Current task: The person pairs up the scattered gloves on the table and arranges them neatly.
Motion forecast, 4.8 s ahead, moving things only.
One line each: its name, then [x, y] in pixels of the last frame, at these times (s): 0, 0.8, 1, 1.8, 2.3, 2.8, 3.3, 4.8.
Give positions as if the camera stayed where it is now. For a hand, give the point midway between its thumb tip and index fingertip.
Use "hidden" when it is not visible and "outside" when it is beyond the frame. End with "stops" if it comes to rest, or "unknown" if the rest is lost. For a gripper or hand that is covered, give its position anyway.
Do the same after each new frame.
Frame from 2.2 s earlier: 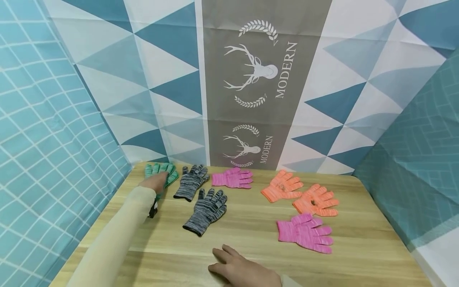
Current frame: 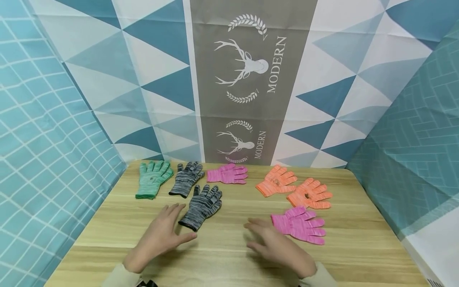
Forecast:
pink knit glove: [228, 174] [228, 174] [228, 174] [228, 174] [228, 174] [231, 174] [235, 176] [231, 189]
left hand: [185, 219] [191, 218] [199, 215] [219, 186] [215, 178] [218, 179] [225, 182] [224, 187]
right hand: [242, 237] [283, 226] [284, 227] stops

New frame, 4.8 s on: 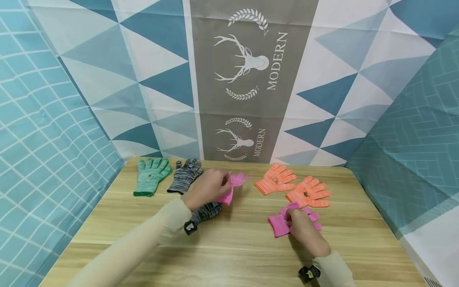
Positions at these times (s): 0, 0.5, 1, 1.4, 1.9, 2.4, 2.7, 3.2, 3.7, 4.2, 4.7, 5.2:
pink knit glove: [229, 187] [230, 216] [238, 239] [238, 246] [246, 245] [246, 245] [244, 245] [243, 246] [237, 249] stops
pink knit glove: [293, 220] [294, 220] [293, 219] [294, 220] [293, 219] [294, 219] [293, 219] [293, 220] [290, 223] [288, 225] [281, 224] [269, 221]
left hand: [223, 185] [222, 214] [228, 244] [229, 254] [238, 258] [238, 253] [237, 252] [245, 266] [243, 267] [232, 256] [216, 245] [212, 247]
right hand: [285, 225] [285, 225] [285, 224] [285, 225] [285, 224] [285, 224] [285, 224] [283, 225] [281, 228] [284, 229] [278, 226] [267, 222]

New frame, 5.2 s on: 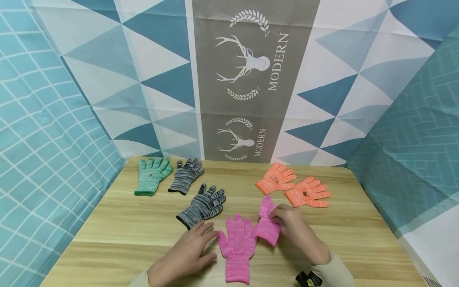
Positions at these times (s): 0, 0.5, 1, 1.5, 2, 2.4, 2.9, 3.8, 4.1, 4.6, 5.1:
pink knit glove: [270, 220] [252, 227] [240, 241] [239, 246] stops
left hand: [213, 246] [211, 250] [215, 254] [215, 258] [211, 247] [218, 248] [223, 251] [238, 264] [240, 268] [243, 273] [242, 268]
right hand: [268, 221] [250, 228] [235, 245] [229, 256] [230, 256] [234, 257] [235, 280] [238, 251] [249, 230] [251, 228] [236, 226]

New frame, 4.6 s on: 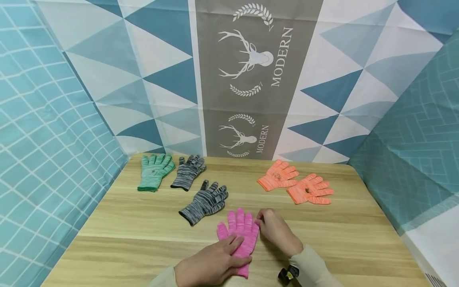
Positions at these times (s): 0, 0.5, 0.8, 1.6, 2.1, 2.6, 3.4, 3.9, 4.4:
left hand: [245, 268] [244, 263] [244, 263] [233, 255] [229, 251] [227, 254] [232, 252] stops
right hand: [253, 224] [238, 222] [233, 223] [231, 224] [233, 228] [239, 244] [233, 247] [230, 248] [234, 242]

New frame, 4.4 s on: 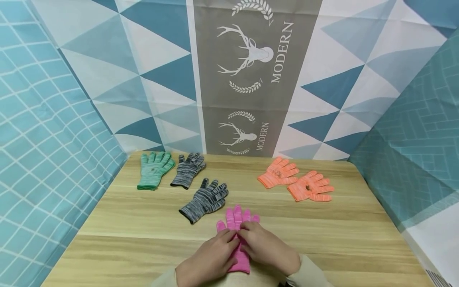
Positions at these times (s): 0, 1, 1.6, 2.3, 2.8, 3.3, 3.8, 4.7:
pink knit glove: [238, 238] [244, 247] [244, 245] [244, 245] [242, 234] [242, 229] [243, 219] [246, 206]
left hand: [235, 252] [238, 264] [242, 266] [244, 268] [243, 252] [236, 242] [239, 232] [241, 222]
right hand: [235, 240] [237, 217] [237, 214] [240, 214] [242, 224] [237, 238] [238, 229] [242, 214]

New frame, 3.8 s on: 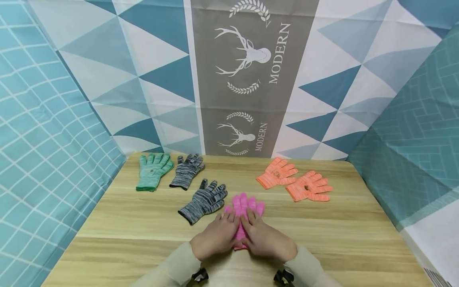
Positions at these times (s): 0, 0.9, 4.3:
pink knit glove: [242, 219] [245, 207] [233, 175]
left hand: [238, 233] [240, 222] unknown
right hand: [237, 230] [241, 215] [224, 181]

